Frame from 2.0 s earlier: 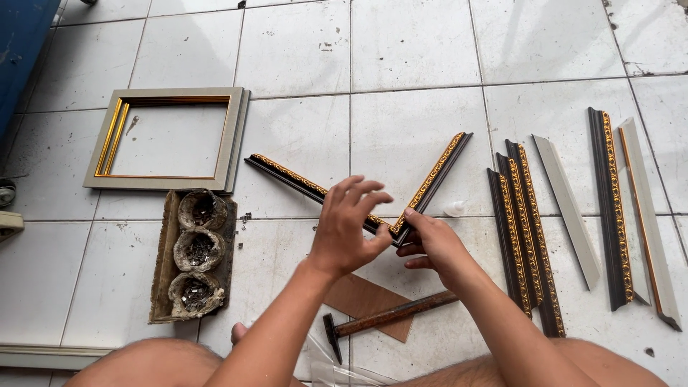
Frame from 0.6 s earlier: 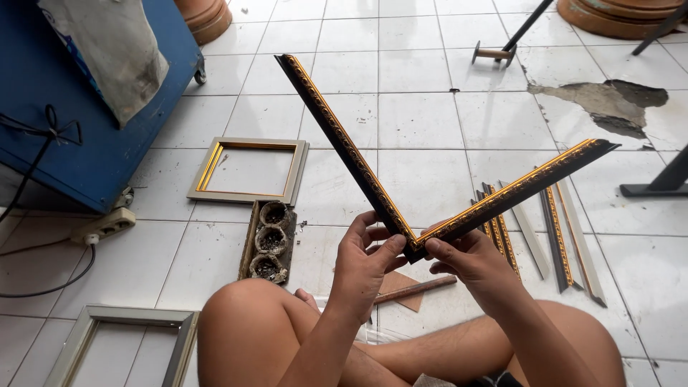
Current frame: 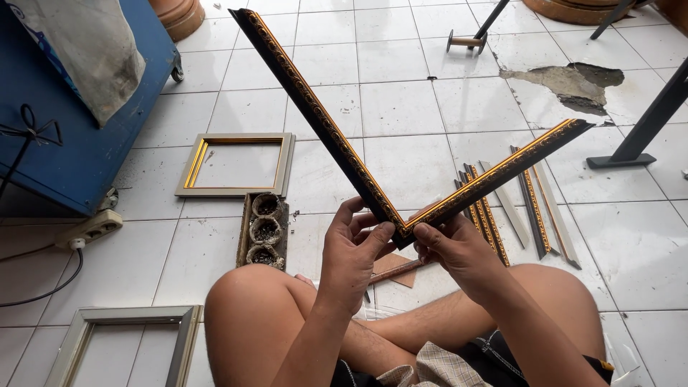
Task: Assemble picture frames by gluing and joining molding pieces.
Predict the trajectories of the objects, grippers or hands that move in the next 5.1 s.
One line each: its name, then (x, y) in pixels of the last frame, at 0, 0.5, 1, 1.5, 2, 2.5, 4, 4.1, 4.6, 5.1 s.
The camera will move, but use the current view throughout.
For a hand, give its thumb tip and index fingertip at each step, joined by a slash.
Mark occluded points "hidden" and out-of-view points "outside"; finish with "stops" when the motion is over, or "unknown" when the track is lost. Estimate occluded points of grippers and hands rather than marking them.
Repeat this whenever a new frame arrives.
L-shaped black and gold frame molding: (402, 234) (391, 233) (388, 229) (378, 219) (382, 216) (380, 218) (387, 222) (390, 225) (395, 240) (395, 243)
small white glue bottle: (436, 202) (436, 202) (436, 202) (436, 202) (436, 202) (436, 202) (422, 211) (423, 225) (424, 247) (427, 247)
left hand: (394, 220)/(378, 200) (381, 234)/(355, 191) (394, 237)/(394, 203) (382, 229)/(383, 203) (385, 226)/(388, 200) (386, 230)/(388, 203) (394, 228)/(394, 210) (396, 231)/(396, 214) (400, 244)/(401, 228) (402, 247)/(404, 231)
right hand: (415, 225)/(416, 227) (399, 235)/(402, 228) (395, 238)/(400, 231) (410, 241)/(407, 223) (387, 233)/(389, 215) (387, 231)/(384, 216) (415, 216)/(414, 213) (415, 233)/(414, 227) (410, 253)/(413, 249) (409, 254)/(415, 249)

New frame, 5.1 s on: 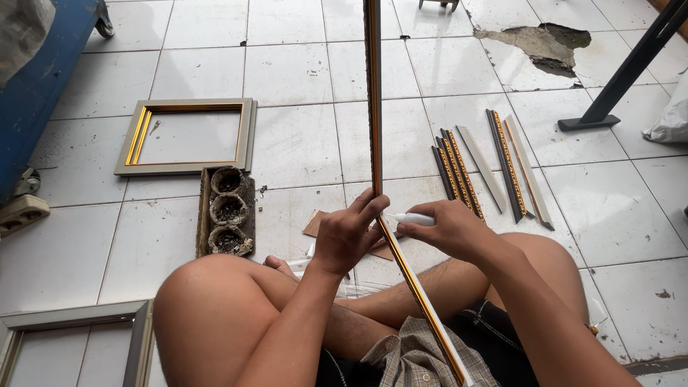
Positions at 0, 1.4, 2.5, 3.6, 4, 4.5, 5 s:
L-shaped black and gold frame molding: (380, 217) (375, 218) (363, 207) (375, 207) (368, 205) (370, 197) (363, 191)
small white glue bottle: (415, 219) (425, 201) (413, 207) (412, 211) (412, 209) stops
left hand: (387, 221)/(389, 203) (376, 221)/(384, 200) (367, 215)/(367, 191) (382, 214)/(375, 202) (370, 215)/(370, 206) (388, 218)/(371, 203) (387, 217)/(366, 199)
right hand: (397, 228)/(401, 222) (405, 200)/(410, 215) (404, 203)/(393, 215) (394, 209)/(392, 222) (395, 209)/(395, 223) (397, 208)/(397, 222) (398, 202)/(397, 219)

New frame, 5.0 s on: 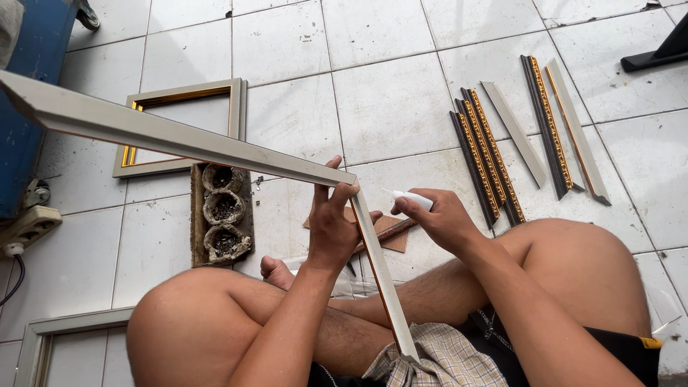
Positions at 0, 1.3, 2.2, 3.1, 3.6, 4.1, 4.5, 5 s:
L-shaped black and gold frame molding: (353, 183) (362, 188) (345, 201) (400, 204) (404, 203) (375, 205) (367, 211) (362, 205)
left hand: (383, 212)/(356, 193) (383, 210)/(361, 188) (361, 213)/(348, 199) (349, 179)/(343, 165) (379, 202)/(344, 171) (371, 197)/(368, 182) (363, 202)/(352, 183) (325, 198)/(320, 196)
right hand: (393, 194)/(397, 214) (411, 201)/(411, 187) (360, 245)/(351, 211) (450, 151)/(425, 164) (444, 154)/(424, 166) (417, 165)/(401, 172) (398, 175)/(392, 161) (407, 196)/(409, 190)

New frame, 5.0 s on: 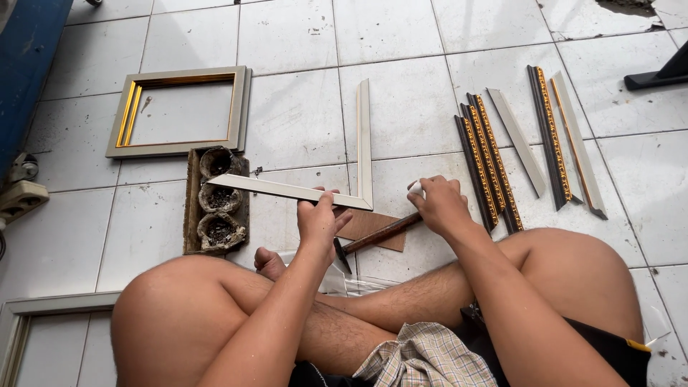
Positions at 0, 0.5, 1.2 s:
small white glue bottle: (415, 190) (389, 213) (387, 211)
right hand: (410, 196)/(412, 190) (381, 221)/(386, 217) (375, 217)/(383, 215)

